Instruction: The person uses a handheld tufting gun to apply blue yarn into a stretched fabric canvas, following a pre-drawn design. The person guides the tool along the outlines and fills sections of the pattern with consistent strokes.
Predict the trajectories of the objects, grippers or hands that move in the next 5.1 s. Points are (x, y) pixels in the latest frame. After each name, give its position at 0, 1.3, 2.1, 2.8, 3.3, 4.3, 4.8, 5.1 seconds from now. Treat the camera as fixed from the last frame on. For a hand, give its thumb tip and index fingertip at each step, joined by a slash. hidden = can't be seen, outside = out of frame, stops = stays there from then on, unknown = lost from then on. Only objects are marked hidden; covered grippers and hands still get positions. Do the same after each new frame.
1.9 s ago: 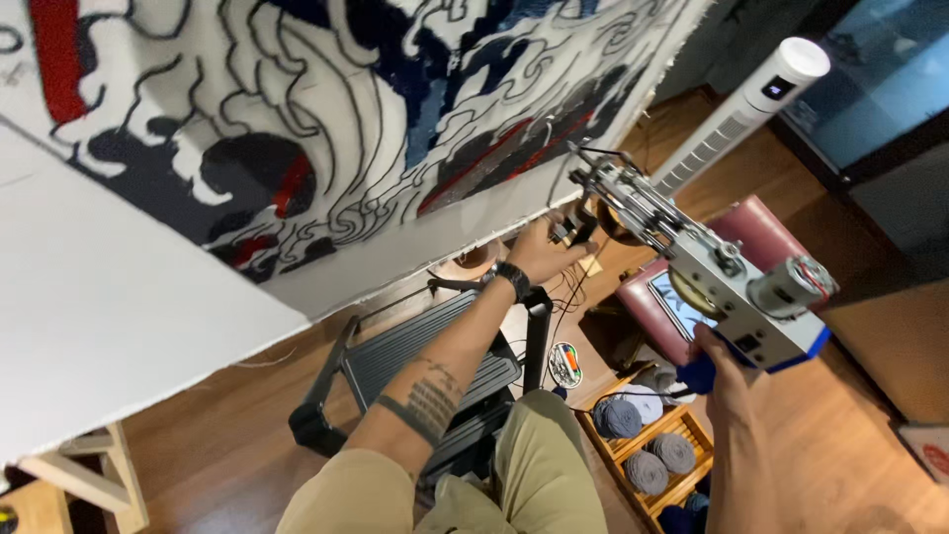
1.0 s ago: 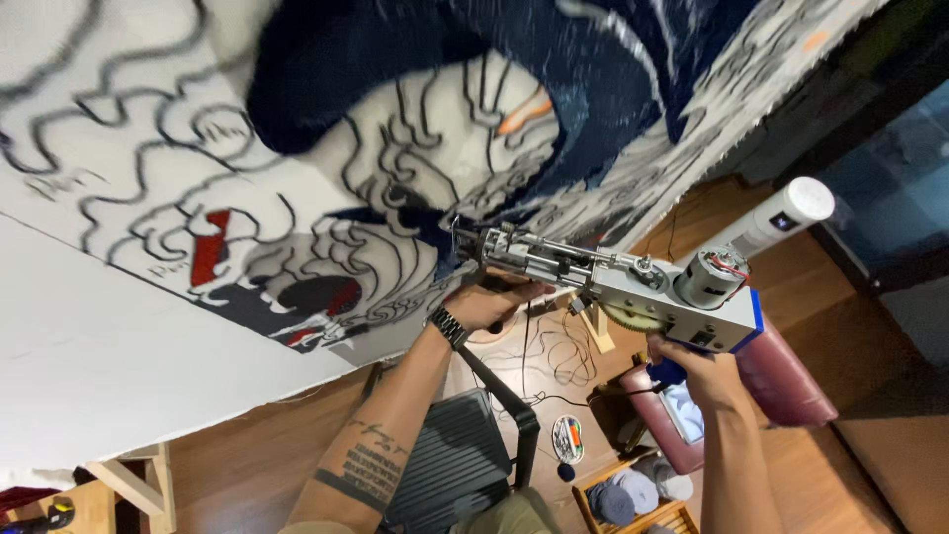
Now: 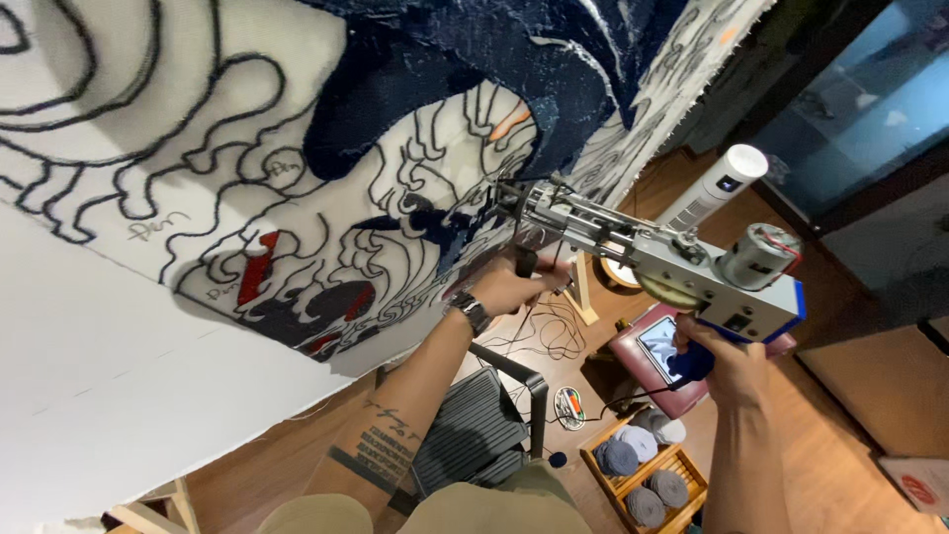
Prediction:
silver and blue tufting gun: (675, 267) (652, 238) (654, 245) (606, 252) (647, 251) (600, 228) stops
left hand: (567, 280)/(559, 284) (555, 266)/(553, 269) (564, 255)/(557, 264) (535, 275)/(524, 282) (574, 260)/(535, 269) (540, 219)/(515, 235) (539, 219)/(501, 228) (541, 219)/(498, 225)
right hand: (683, 324)/(696, 314) (665, 278)/(676, 288) (663, 283)/(676, 295) (619, 287)/(632, 297) (657, 303)/(664, 310) (607, 281)/(609, 285) (606, 273)/(610, 278) (609, 272)/(615, 273)

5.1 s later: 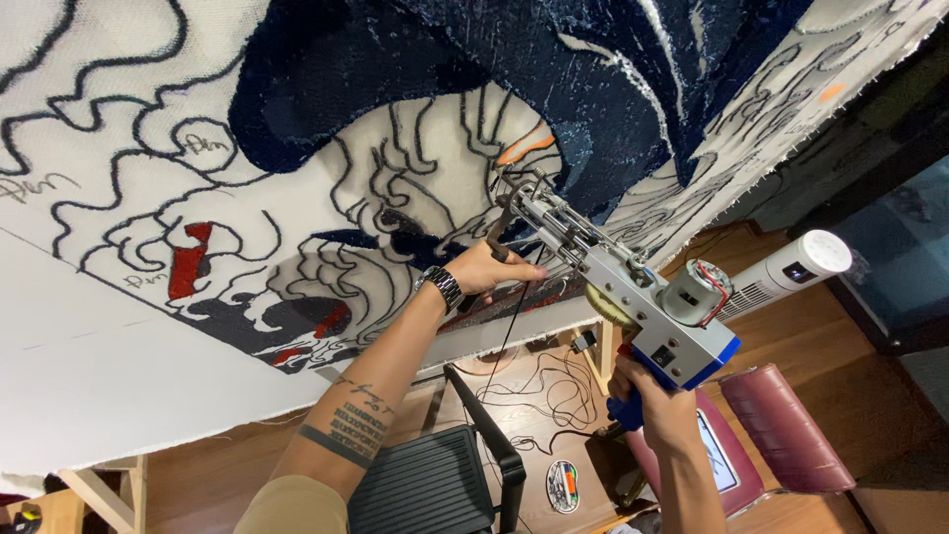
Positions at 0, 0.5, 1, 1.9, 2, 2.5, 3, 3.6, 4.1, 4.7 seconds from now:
silver and blue tufting gun: (620, 289) (618, 282) (615, 276) (568, 284) (575, 281) (605, 329) (608, 317) (603, 298) (602, 295) (596, 279)
left hand: (545, 271)/(490, 268) (545, 269)/(489, 268) (539, 261)/(528, 273) (492, 239)/(474, 259) (493, 239)/(473, 262) (553, 284)/(543, 263) (558, 267)/(558, 262) (546, 249)/(549, 245) (550, 255)/(550, 248) (530, 234)/(539, 228)
right hand: (620, 358)/(628, 361) (622, 352)/(631, 364) (617, 346)/(629, 349) (588, 342)/(604, 343) (583, 344)/(594, 360) (611, 417)/(613, 415) (649, 401)/(659, 381) (655, 375)/(672, 364) (655, 375)/(674, 365) (650, 358)/(666, 350)

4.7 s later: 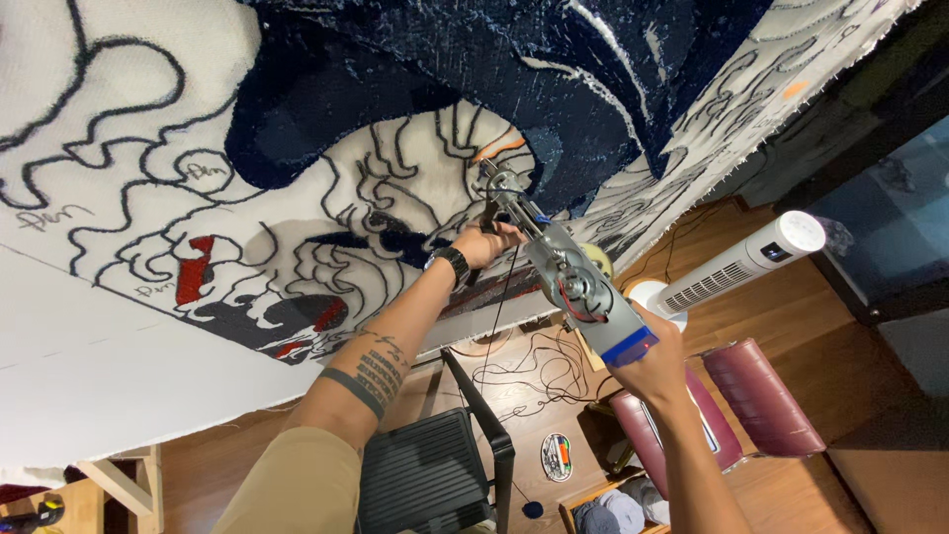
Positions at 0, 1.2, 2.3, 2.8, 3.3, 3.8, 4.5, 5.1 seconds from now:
silver and blue tufting gun: (564, 268) (543, 243) (531, 251) (546, 242) (548, 240) (544, 239) (540, 248) (552, 255)
left hand: (506, 226)/(514, 220) (478, 223)/(465, 217) (471, 219)/(455, 218) (475, 218)/(465, 217) (473, 210)/(467, 214) (465, 211)/(464, 220) (477, 215)/(469, 212) (485, 224)/(466, 206)
right hand: (606, 342)/(620, 334) (578, 325)/(584, 278) (563, 339)/(565, 291) (576, 324)/(582, 294) (584, 324)/(587, 299) (583, 323)/(583, 298) (572, 332)/(571, 286) (592, 331)/(588, 275)

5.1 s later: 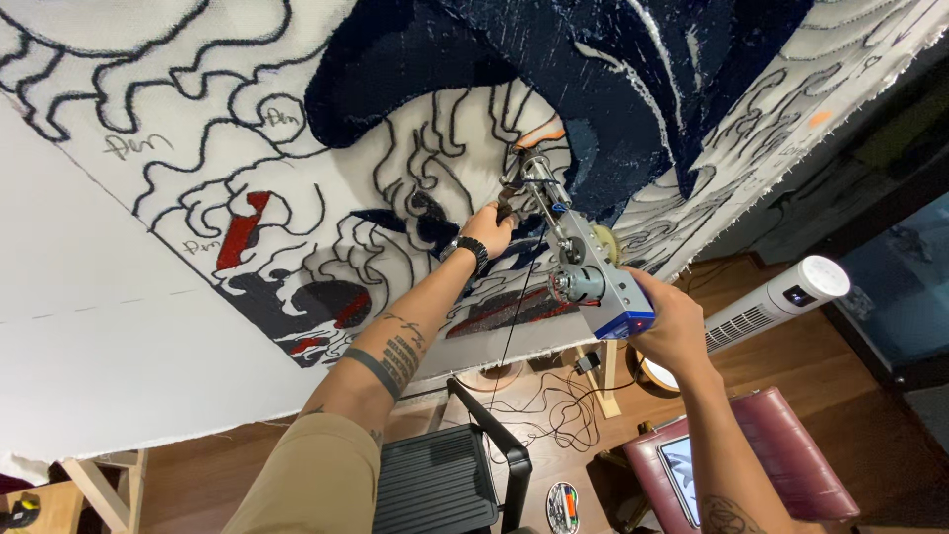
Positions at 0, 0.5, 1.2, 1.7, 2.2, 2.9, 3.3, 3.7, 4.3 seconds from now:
silver and blue tufting gun: (583, 252) (583, 256) (610, 240) (610, 240) (585, 240) (607, 236) (619, 243) (628, 277) (630, 262)
left hand: (517, 221)/(499, 207) (517, 221)/(502, 209) (524, 216)/(520, 232) (525, 214)/(522, 228) (515, 213)/(503, 192) (551, 217)/(541, 210) (560, 220)/(563, 216) (578, 249)/(566, 241) (574, 234)/(576, 227)
right hand: (623, 326)/(620, 270) (617, 328)/(619, 270) (599, 312)/(602, 327) (607, 323)/(608, 344) (606, 322)/(617, 273) (588, 322)/(576, 312) (601, 333)/(600, 343) (618, 358)/(622, 374) (603, 337)/(606, 356)

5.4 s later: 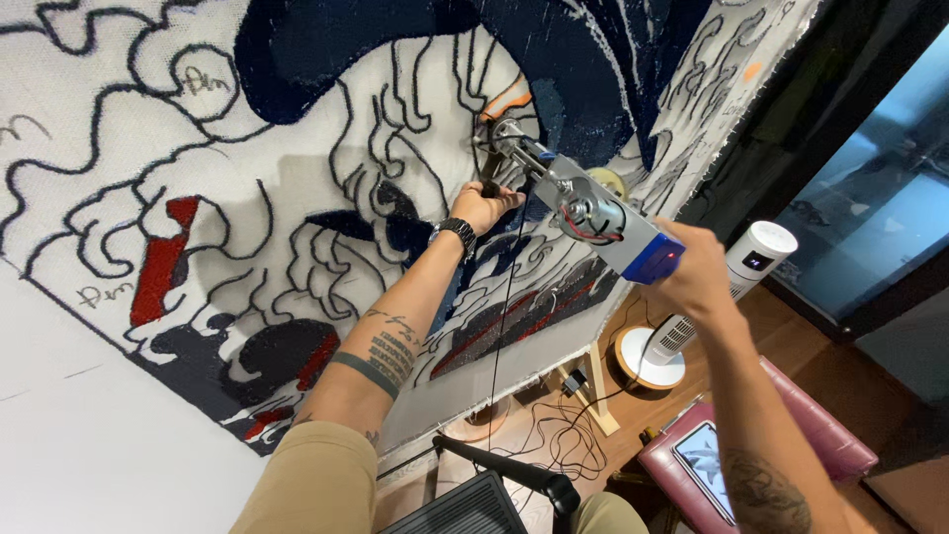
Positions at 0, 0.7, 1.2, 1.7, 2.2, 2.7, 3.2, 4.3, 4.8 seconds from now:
silver and blue tufting gun: (580, 199) (581, 193) (577, 191) (594, 206) (602, 208) (602, 204) (610, 220) (680, 278) (722, 323)
left hand: (527, 198)/(515, 197) (488, 180)/(523, 191) (489, 179)/(533, 189) (544, 205)/(524, 208) (538, 205)/(521, 201) (537, 193)/(525, 188) (537, 201)/(516, 201) (496, 154)/(504, 130) (482, 124)/(490, 113)
right hand: (634, 271)/(637, 234) (655, 266)/(645, 207) (649, 258)/(638, 199) (628, 293)/(634, 279) (597, 290)/(600, 279) (599, 281)/(603, 277) (605, 298)/(608, 295) (668, 357)/(662, 337) (708, 413)/(711, 376)

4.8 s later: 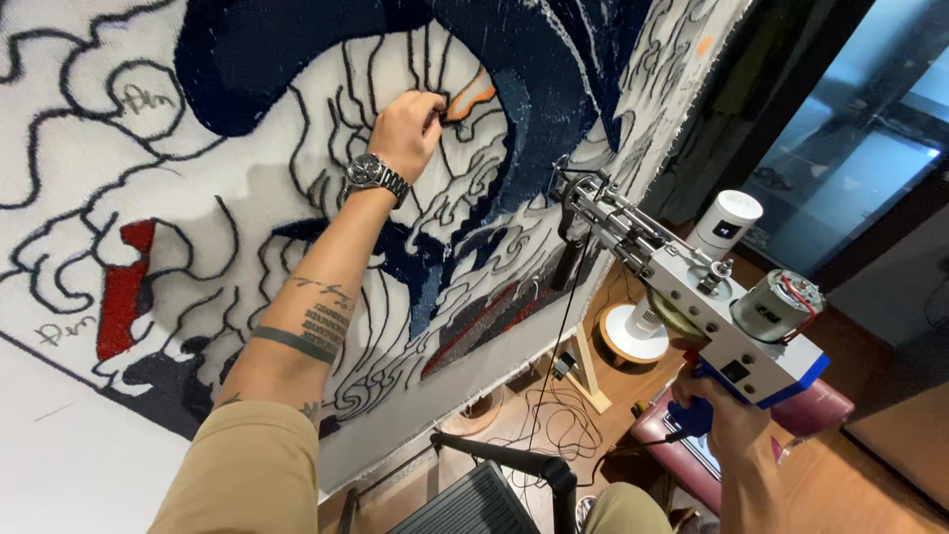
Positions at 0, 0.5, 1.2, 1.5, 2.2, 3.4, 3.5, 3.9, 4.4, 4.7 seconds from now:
silver and blue tufting gun: (688, 297) (680, 301) (679, 285) (672, 284) (655, 251) (624, 224) (624, 221) (603, 207) (591, 197) (584, 192)
left hand: (436, 120)/(443, 108) (441, 121)/(446, 116) (434, 122)/(437, 124) (439, 135)/(444, 119) (473, 227)/(466, 219) (463, 180)/(478, 169) (470, 188)/(485, 162) (508, 226)/(504, 214) (502, 221)/(490, 217) (496, 216)/(487, 215)
right hand: (682, 385)/(682, 349) (683, 393)/(681, 351) (686, 376)/(685, 343) (688, 365)/(683, 325) (680, 331)/(680, 305) (645, 298)/(636, 270) (647, 296)/(640, 265) (621, 276)/(627, 280) (611, 275)/(607, 249) (602, 272)/(600, 246)

